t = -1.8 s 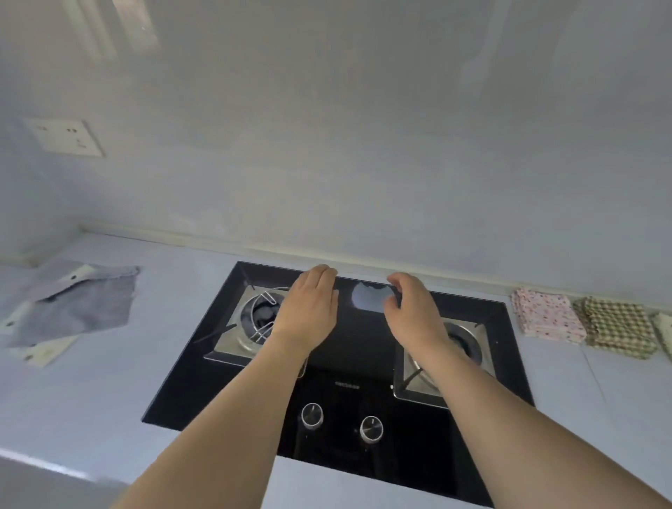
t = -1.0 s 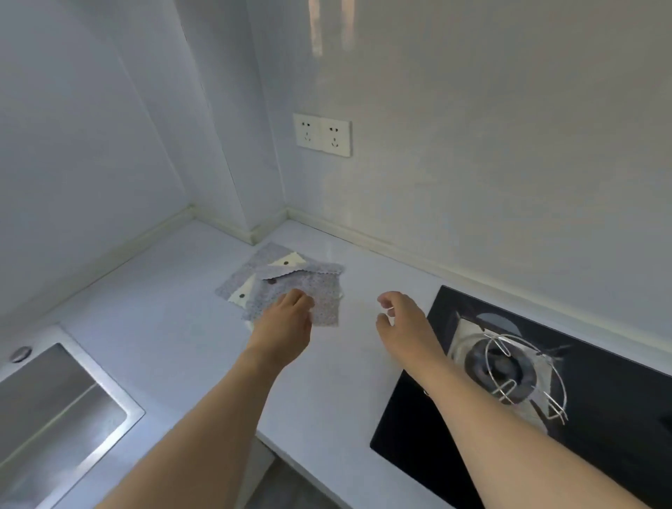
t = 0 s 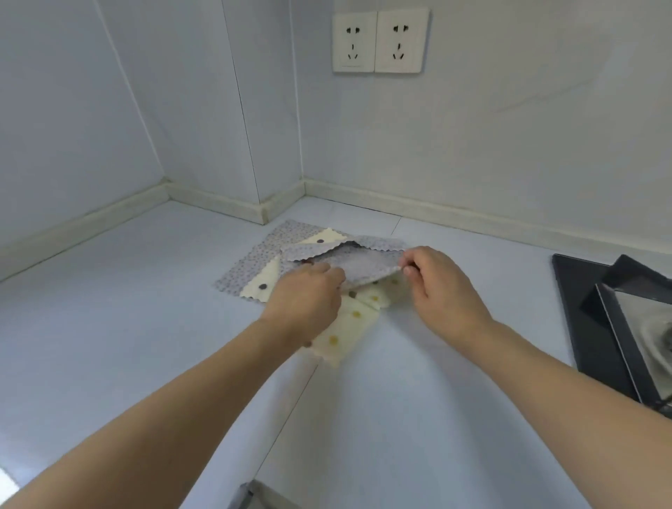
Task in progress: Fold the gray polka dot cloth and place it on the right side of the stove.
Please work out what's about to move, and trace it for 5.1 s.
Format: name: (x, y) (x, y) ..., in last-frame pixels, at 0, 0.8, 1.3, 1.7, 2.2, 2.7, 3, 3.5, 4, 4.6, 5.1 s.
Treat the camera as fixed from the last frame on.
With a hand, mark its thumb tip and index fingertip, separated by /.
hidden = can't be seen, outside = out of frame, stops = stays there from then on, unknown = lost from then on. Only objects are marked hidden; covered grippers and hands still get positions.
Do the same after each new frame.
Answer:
gray polka dot cloth: (352, 263) outside (414, 447) (413, 384) (414, 417) (408, 417) (406, 426) (399, 437) (445, 472) outside (465, 507)

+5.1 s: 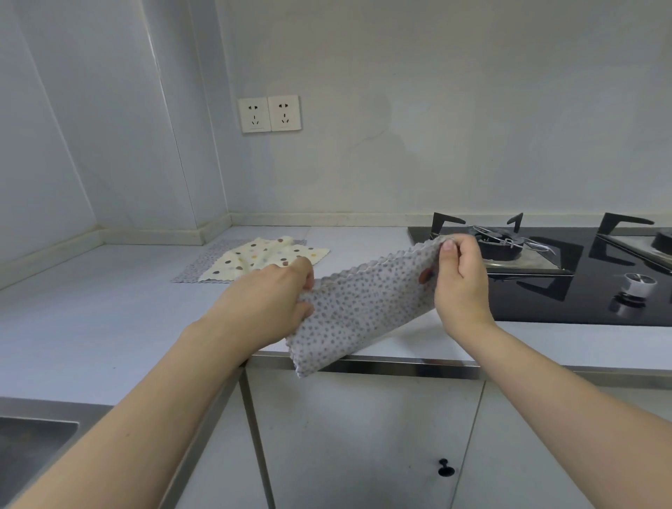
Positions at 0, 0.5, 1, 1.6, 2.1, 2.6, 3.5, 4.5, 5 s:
gray polka dot cloth: (365, 303) (367, 306) (368, 308) (349, 311) (333, 302) (345, 300) (344, 302) (359, 298) (358, 303)
left hand: (313, 297)/(309, 282) (308, 305)/(298, 303) (306, 284)/(306, 277) (290, 287)/(283, 299) (282, 283)/(278, 290) (373, 298)/(357, 277) (329, 303)/(315, 283) (333, 300)/(311, 283) (381, 275)/(396, 268)
right hand: (449, 240)/(437, 245) (443, 232)/(439, 242) (455, 241)/(445, 252) (423, 255)/(417, 263) (392, 270)/(385, 259) (396, 271)/(388, 260) (372, 287)/(372, 269) (401, 288)/(428, 282) (405, 290)/(418, 298)

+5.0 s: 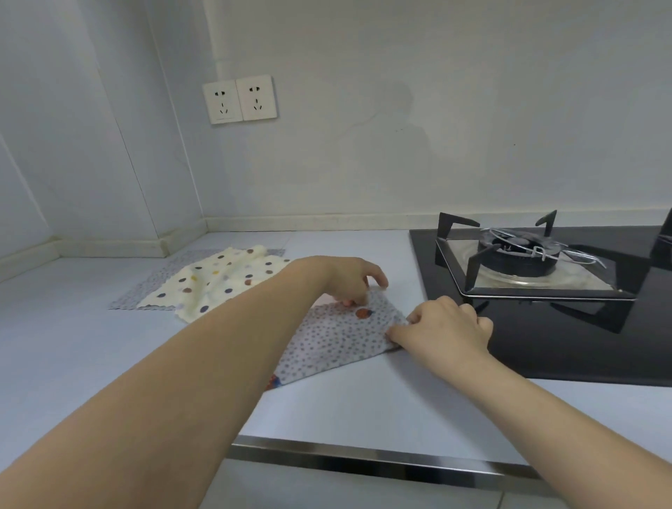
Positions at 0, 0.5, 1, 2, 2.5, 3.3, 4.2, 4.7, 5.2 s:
gray polka dot cloth: (331, 338) (300, 345) (244, 351) (249, 350) (289, 345) (292, 347) (268, 353) (278, 357) (278, 358)
left hand: (363, 298)/(385, 288) (326, 285)/(348, 285) (222, 306)/(252, 312) (229, 308)/(237, 304) (277, 332)/(287, 316) (280, 334)/(291, 312) (258, 324)/(289, 314) (293, 300)/(289, 317) (299, 294)/(290, 318)
right hand: (392, 324)/(410, 335) (360, 307)/(361, 308) (240, 349)/(240, 347) (252, 344)/(249, 349) (299, 352)/(316, 340) (315, 348)/(311, 334) (303, 395)/(296, 384) (315, 380)/(293, 371) (317, 377)/(291, 369)

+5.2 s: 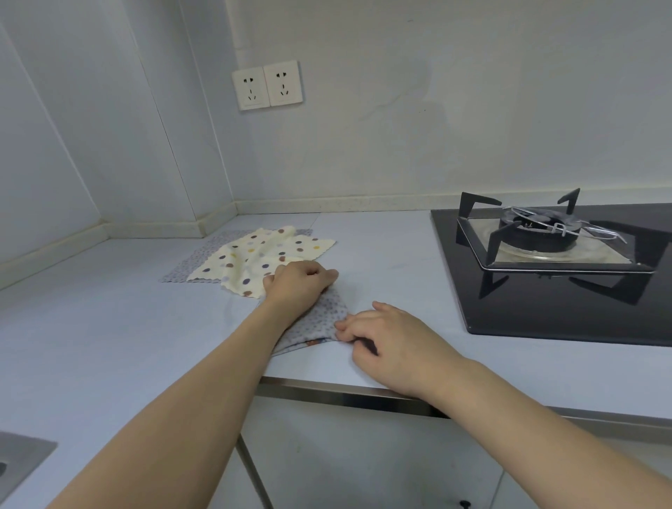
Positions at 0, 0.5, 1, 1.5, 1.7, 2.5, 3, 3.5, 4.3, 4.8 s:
gray polka dot cloth: (317, 321) (315, 320) (313, 321) (314, 322) (315, 322) (308, 315) (298, 299) (352, 296) (467, 69) outside
left hand: (332, 267)/(324, 289) (315, 274)/(315, 266) (337, 270)/(310, 292) (328, 271)/(316, 295) (328, 275)/(330, 273) (272, 288)/(265, 289) (286, 277)/(279, 288) (301, 231)/(307, 255) (410, 111)/(408, 134) (605, 25)/(590, 58)
right hand: (354, 335)/(330, 329) (355, 335)/(330, 329) (355, 336)/(330, 332) (357, 335)/(332, 331) (359, 333)/(333, 330) (347, 273)/(355, 295) (334, 256)/(337, 271) (403, 223)/(389, 241) (493, 110)/(478, 131) outside

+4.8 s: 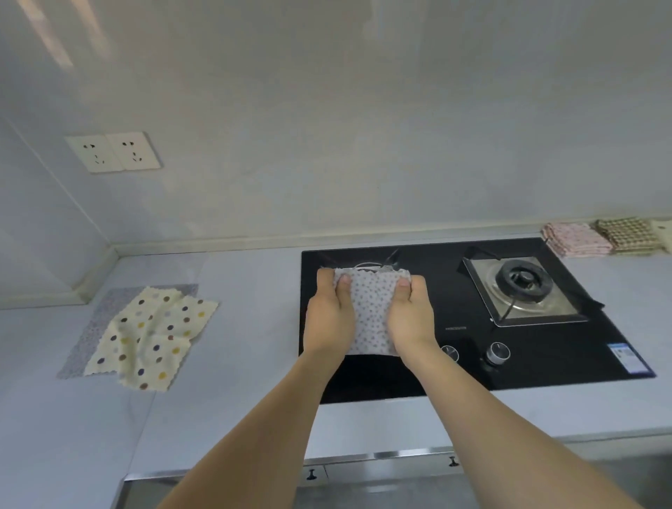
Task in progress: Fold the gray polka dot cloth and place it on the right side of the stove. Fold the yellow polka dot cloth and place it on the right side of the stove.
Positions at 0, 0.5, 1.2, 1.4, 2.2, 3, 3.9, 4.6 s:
gray polka dot cloth: (371, 311) (513, 279) (670, 258) outside outside outside outside outside
left hand: (344, 273)/(341, 283) (503, 240)/(496, 250) (659, 222)/(654, 232) outside outside outside outside (564, 230)/(547, 212)
right hand: (407, 275)/(400, 276) (557, 253)/(542, 259) outside outside outside outside outside (617, 232)/(605, 209)

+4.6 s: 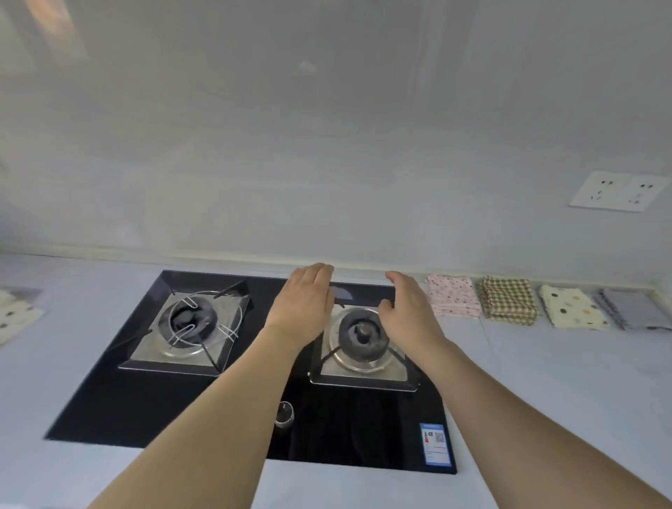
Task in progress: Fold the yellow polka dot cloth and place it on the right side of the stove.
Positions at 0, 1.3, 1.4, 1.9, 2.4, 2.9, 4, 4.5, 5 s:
yellow polka dot cloth: (15, 316) (15, 316) (15, 316) (7, 327) outside outside (40, 394) (38, 400) (32, 401)
left hand: (331, 286)/(329, 264) outside outside outside outside outside outside outside outside
right hand: (386, 297)/(387, 268) outside outside (15, 333)/(17, 333) outside outside (1, 443)/(2, 439) outside outside

